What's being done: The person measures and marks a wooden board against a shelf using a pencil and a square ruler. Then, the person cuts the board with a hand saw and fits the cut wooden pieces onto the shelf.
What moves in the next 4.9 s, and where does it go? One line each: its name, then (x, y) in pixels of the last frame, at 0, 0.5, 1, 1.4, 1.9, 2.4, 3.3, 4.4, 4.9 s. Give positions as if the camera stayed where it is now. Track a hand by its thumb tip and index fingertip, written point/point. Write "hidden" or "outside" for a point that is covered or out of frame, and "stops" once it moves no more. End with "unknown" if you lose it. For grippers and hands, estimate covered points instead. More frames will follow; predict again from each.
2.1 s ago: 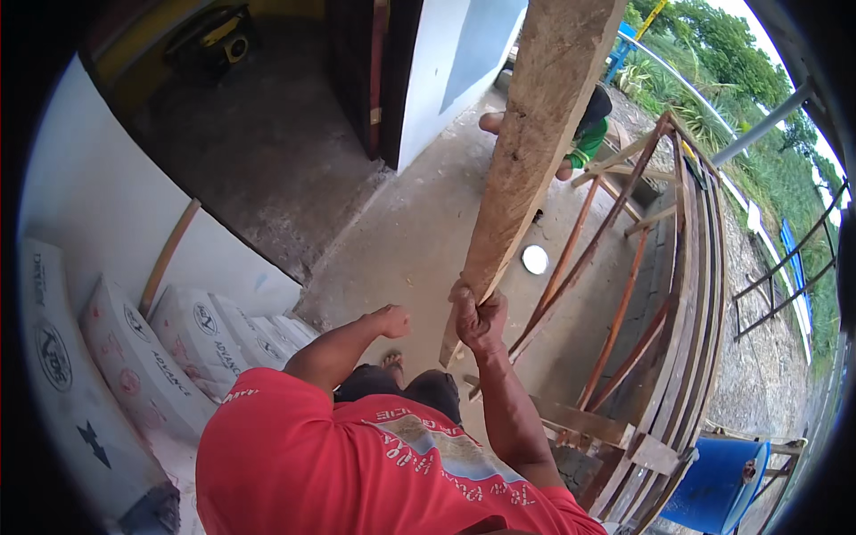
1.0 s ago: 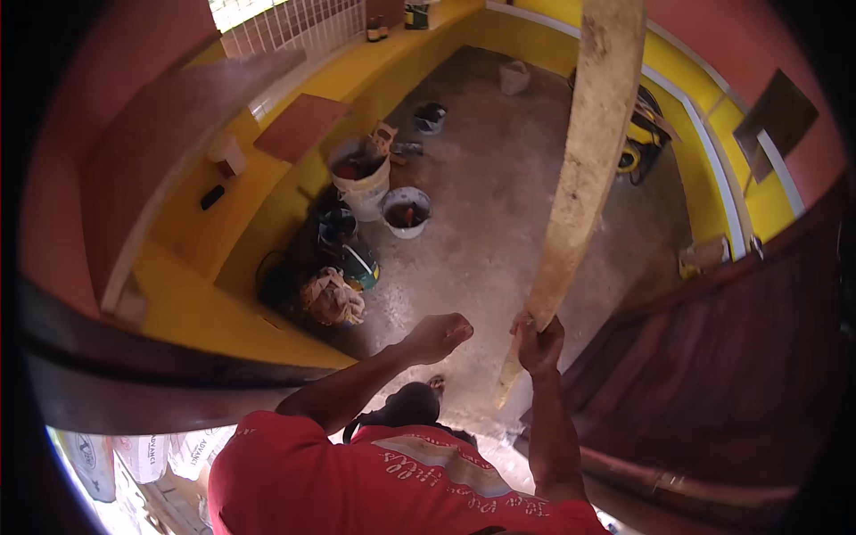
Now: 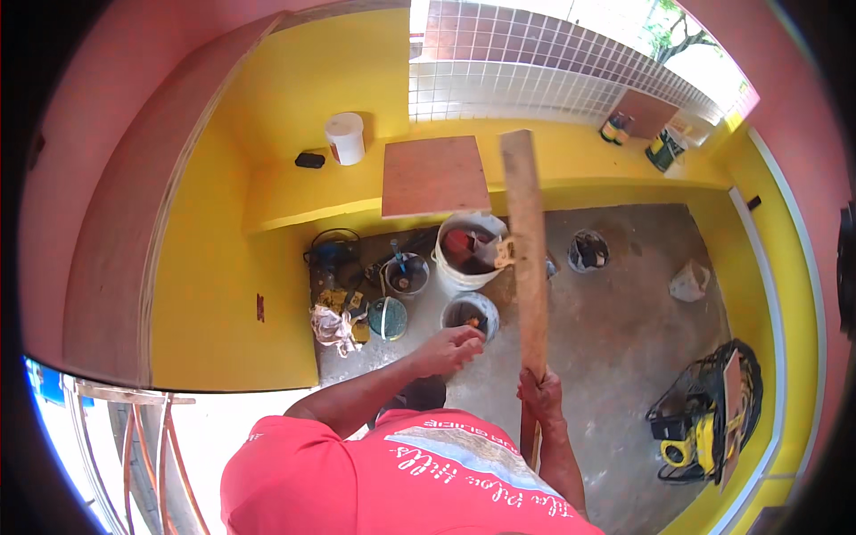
long wooden plank: (531, 288) (430, 221) (461, 205) (511, 162) (440, 131) (437, 163) (453, 114) (541, 218) (532, 202)
left hand: (478, 340)/(482, 345) (424, 211)/(461, 218) (426, 232)/(445, 247) (464, 222)/(469, 240) (403, 130)/(415, 119) (395, 176)/(403, 193) (429, 150)/(432, 156) (536, 194)/(528, 197) (525, 168)/(519, 178)
right hand: (522, 373)/(524, 376) (522, 303)/(524, 290) (572, 260)/(574, 254) (587, 226)/(589, 225) (558, 176)/(552, 167) (559, 211)/(563, 206) (558, 207)/(559, 204) (594, 275)/(599, 269) (574, 260)/(579, 255)

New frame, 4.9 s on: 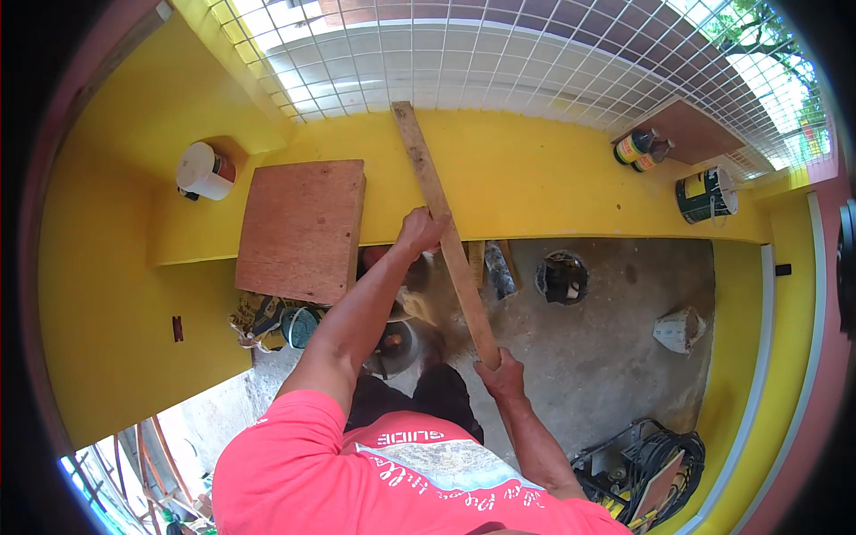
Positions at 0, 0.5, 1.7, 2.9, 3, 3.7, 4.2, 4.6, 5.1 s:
long wooden plank: (455, 257) (453, 256) (248, 137) stops
square reddish plywood shelf panel: (302, 230) (302, 230) (76, 177) (86, 144) (88, 140) (96, 132) (96, 133) (101, 129) (96, 135)
left hand: (446, 213)/(440, 221) (356, 363)/(350, 369) unknown
right hand: (479, 365)/(494, 353) (461, 330)/(480, 317) (96, 107)/(104, 113) (107, 70)/(118, 70) (110, 67)/(120, 67) (112, 71)/(148, 47) (119, 65)/(128, 67) (118, 64)/(138, 46) (118, 60)/(138, 47)

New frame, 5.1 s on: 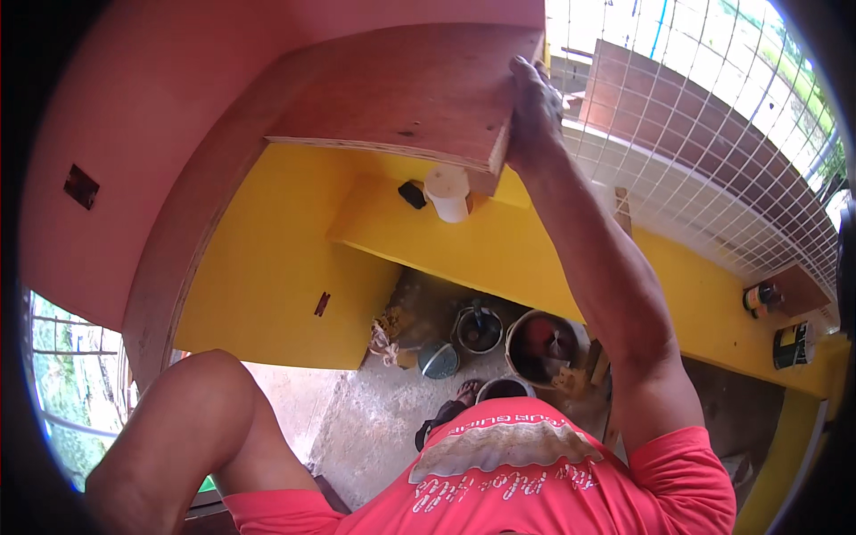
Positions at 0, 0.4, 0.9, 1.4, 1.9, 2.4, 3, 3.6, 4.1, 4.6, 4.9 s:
yellow pencil: hidden (101, 318) (246, 187) (268, 177) (281, 182) (273, 177) (273, 174) (289, 189) hidden hidden hidden
right hand: (518, 62)/(516, 61) (508, 64)/(522, 64) (516, 63)/(522, 63) (515, 64)/(520, 63) (515, 64)/(517, 64) (515, 66)/(515, 63) (516, 64)/(516, 60) (517, 66)/(518, 60) (514, 68)/(516, 59) (577, 192)/(580, 176) (614, 367)/(642, 358)

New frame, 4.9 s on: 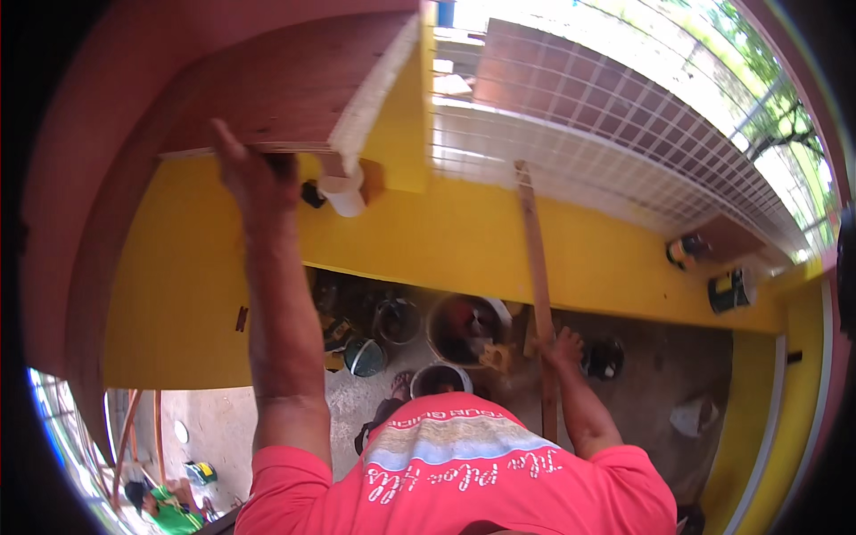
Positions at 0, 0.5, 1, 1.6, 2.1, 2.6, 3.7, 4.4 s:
long wooden plank: (542, 301) (547, 316) (525, 304) (397, 259) (372, 204) (357, 186) (342, 166) (342, 167)
square reddish plywood shelf panel: (288, 91) (295, 89) (286, 88) (275, 99) (274, 93) (272, 104) stops
left hand: (213, 121)/(241, 97) (211, 119)/(244, 84) (204, 125)/(246, 93) (212, 126)/(264, 100) (214, 123)/(268, 103) (198, 180)/(253, 164) (204, 187)/(229, 141) (202, 184)/(234, 140)
right hand: (539, 339)/(568, 325) (546, 369)/(558, 359) (568, 421)/(573, 403) (521, 346)/(506, 316) (438, 249)/(420, 153) (408, 232)/(391, 140) (369, 211)/(390, 177) (360, 202)/(389, 179)

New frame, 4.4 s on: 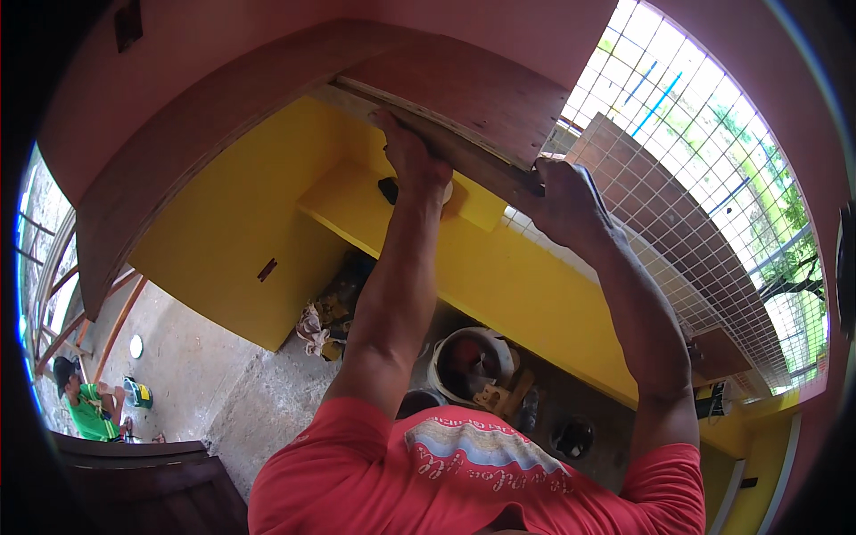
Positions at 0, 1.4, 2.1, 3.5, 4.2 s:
long wooden plank: (481, 169) (481, 126) (499, 175) (503, 182) (504, 188)
yellow pencil: hidden hidden (424, 201) (442, 181) (469, 149)
left hand: (376, 112)/(407, 99) (395, 99)/(430, 90) (405, 193)/(435, 196) (459, 176)/(467, 164) (495, 154)/(494, 158)
right hand: (518, 193)/(538, 189) (573, 187)/(582, 157) (524, 196)/(544, 188) (523, 191)/(537, 191) (521, 194)/(535, 180)

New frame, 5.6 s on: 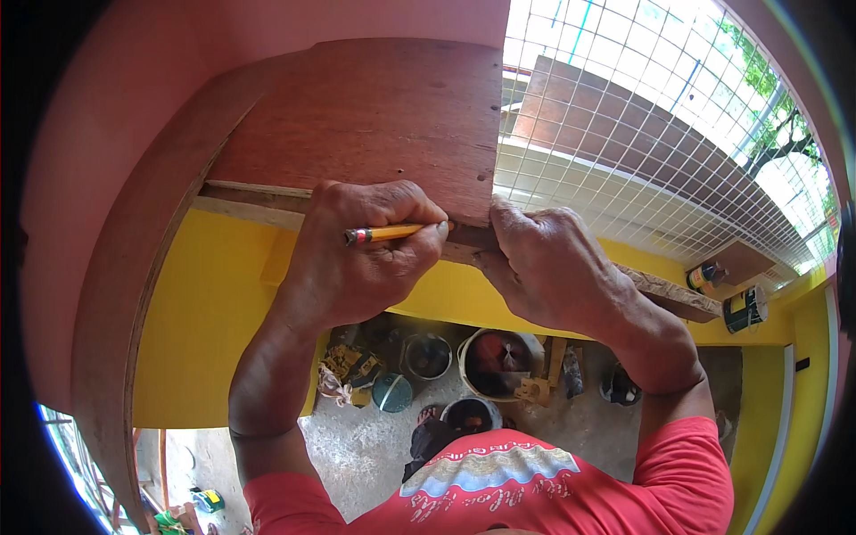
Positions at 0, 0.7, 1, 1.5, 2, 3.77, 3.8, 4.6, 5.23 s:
long wooden plank: (468, 243) (470, 246) (470, 244) (488, 244) (442, 247) (367, 395) (366, 405) outside hidden
square reddish plywood shelf panel: (374, 120) (374, 120) (374, 120) (374, 120) (374, 120) (495, 244) (508, 254) (432, 437) (262, 534)
yellow pencil: (395, 231) (394, 222) (395, 216) (415, 209) (328, 282) hidden hidden hidden hidden
left hand: (437, 227)/(436, 224) (441, 226)/(438, 225) (442, 223)/(438, 222) (442, 221)/(441, 219) (363, 258)/(379, 286) (390, 395)/(384, 384) (388, 407)/(382, 396) outside outside
right hand: (490, 251)/(500, 210) (495, 257)/(502, 211) (494, 257)/(503, 212) (497, 256)/(505, 215) (492, 256)/(507, 234) (629, 250)/(598, 232) (640, 273)/(610, 256) (524, 420)/(503, 416) (302, 525)/(299, 525)

